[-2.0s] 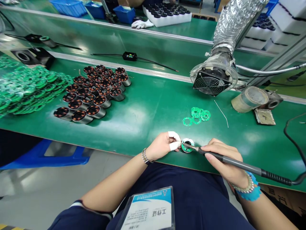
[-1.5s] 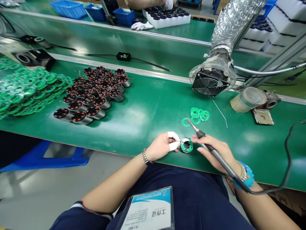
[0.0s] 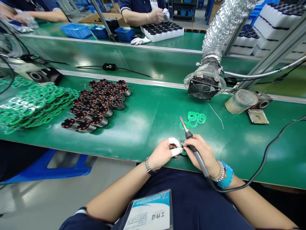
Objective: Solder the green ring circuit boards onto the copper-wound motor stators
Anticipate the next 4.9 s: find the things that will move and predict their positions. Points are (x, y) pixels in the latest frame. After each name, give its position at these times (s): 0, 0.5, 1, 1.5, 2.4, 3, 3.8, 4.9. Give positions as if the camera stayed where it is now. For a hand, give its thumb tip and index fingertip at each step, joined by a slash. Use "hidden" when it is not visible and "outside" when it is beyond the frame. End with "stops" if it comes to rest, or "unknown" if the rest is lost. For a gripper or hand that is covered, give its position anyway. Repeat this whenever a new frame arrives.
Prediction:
soldering iron: (195, 150) (201, 153) (220, 165) (221, 163) (199, 150) (200, 156) (220, 171) (263, 127)
right hand: (188, 148)/(184, 145) (192, 150)/(187, 147) (203, 160)/(197, 155) (203, 156)/(198, 150) (188, 151)/(187, 142) (191, 153)/(187, 148) (205, 166)/(197, 161) (248, 120)/(248, 113)

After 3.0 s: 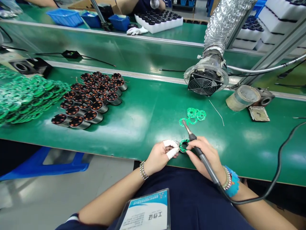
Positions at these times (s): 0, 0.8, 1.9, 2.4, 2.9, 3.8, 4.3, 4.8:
soldering iron: (200, 155) (221, 170) (266, 125) (202, 149) (200, 147) stops
left hand: (181, 150)/(179, 151) (180, 150)/(178, 150) (181, 150)/(178, 150) (186, 155)/(181, 133) (179, 150)/(179, 139) (175, 150)/(178, 147) (179, 149)/(180, 150) (175, 147)/(181, 139)
right hand: (190, 152)/(186, 146) (204, 164)/(197, 160) (251, 117)/(251, 109) (189, 154)/(190, 140) (186, 151)/(187, 140) stops

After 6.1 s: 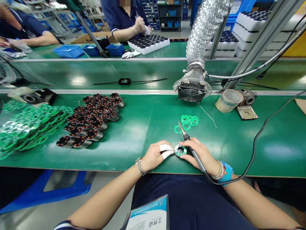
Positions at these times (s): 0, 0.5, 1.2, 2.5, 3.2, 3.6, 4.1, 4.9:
soldering iron: (193, 151) (192, 153) (192, 153) (194, 153) (194, 152) (195, 152) (194, 152) (212, 131)
motor stator with green ring board: (180, 151) (180, 149) (182, 148) (181, 150) (180, 149) (181, 149) (183, 149) (164, 71)
left hand: (173, 152)/(175, 152) (174, 154)/(175, 153) (177, 151)/(176, 152) (175, 150)/(176, 149) (174, 151)/(175, 151) (178, 149)/(176, 150) (171, 159)/(179, 150) (167, 89)/(161, 84)
right hand: (182, 156)/(180, 144) (182, 155)/(180, 145) (182, 156)/(180, 146) (183, 156)/(181, 145) (184, 156)/(182, 145) (184, 156)/(182, 145) (184, 156)/(182, 146) (203, 132)/(205, 124)

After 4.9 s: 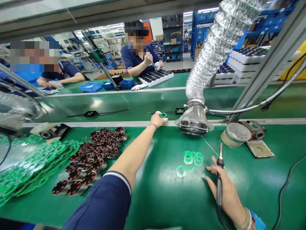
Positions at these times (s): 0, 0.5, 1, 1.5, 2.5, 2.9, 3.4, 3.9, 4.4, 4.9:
soldering iron: (219, 179) (214, 173) (201, 175) (215, 193) (191, 217) (198, 215) (199, 224) (230, 220) (230, 222) (230, 223)
motor stator with green ring board: (163, 117) (125, 155) stops
copper-wound motor stator: hidden hidden hidden hidden (172, 211) (172, 216) (176, 222) (175, 210) stops
green ring circuit board: hidden hidden hidden (206, 182) hidden hidden (190, 208) (193, 202) stops
small pile of green ring boards: (192, 160) (192, 160) (189, 169) (184, 161) stops
left hand: (168, 120)/(163, 116) (165, 134)/(160, 123) (185, 186)/(186, 166) (156, 156)/(151, 142) outside/(173, 193) (172, 226)/(173, 208) outside/(180, 217) (174, 219)/(179, 202) stops
right hand: (208, 178)/(210, 168) (203, 174)/(206, 160) (196, 174)/(194, 165) (205, 192)/(206, 178) (184, 214)/(178, 207) (188, 213)/(184, 202) (192, 218)/(186, 212) (213, 214)/(208, 207) (212, 216)/(207, 213) (212, 217)/(207, 214)

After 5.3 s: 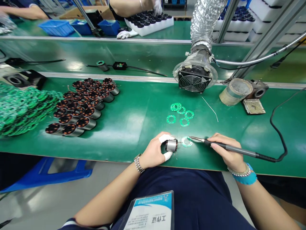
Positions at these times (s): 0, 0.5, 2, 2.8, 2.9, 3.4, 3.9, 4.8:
soldering iron: (225, 147) (258, 114) (199, 139) (185, 142) (184, 143) (192, 143) (192, 139) (185, 148)
green ring circuit board: (187, 141) (187, 141) (184, 136) (175, 145) stops
left hand: (169, 152)/(174, 141) (168, 152)/(175, 142) (178, 154)/(175, 139) (174, 156)/(175, 147) (173, 155)/(175, 149) (173, 154)/(174, 150) (172, 154)/(174, 148) (172, 159)/(172, 143)
right hand: (211, 144)/(207, 142) (245, 103)/(247, 97) (182, 143)/(186, 130) (172, 154)/(170, 138) (174, 155)/(171, 138) (181, 146)/(180, 137) (179, 143)/(180, 133) (175, 152)/(173, 142)

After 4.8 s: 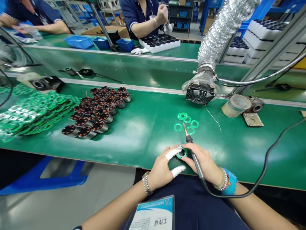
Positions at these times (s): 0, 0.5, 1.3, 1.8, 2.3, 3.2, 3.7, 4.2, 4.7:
soldering iron: (194, 154) (196, 154) (190, 154) (208, 164) (212, 165) (192, 154) (190, 160) (186, 159) (198, 161)
left hand: (180, 165)/(181, 149) (180, 152)/(177, 152) (177, 154)/(175, 154) (175, 152)/(174, 154) (175, 153)/(174, 154) (173, 161)/(176, 160) (178, 159)/(175, 160) (177, 158)/(174, 159) (176, 157)/(173, 159)
right hand: (184, 158)/(182, 148) (184, 156)/(182, 147) (184, 153)/(179, 151) (196, 160)/(190, 153) (197, 161)/(192, 158) (184, 157)/(179, 148) (184, 158)/(177, 155) (182, 157)/(174, 153) (187, 158)/(183, 155)

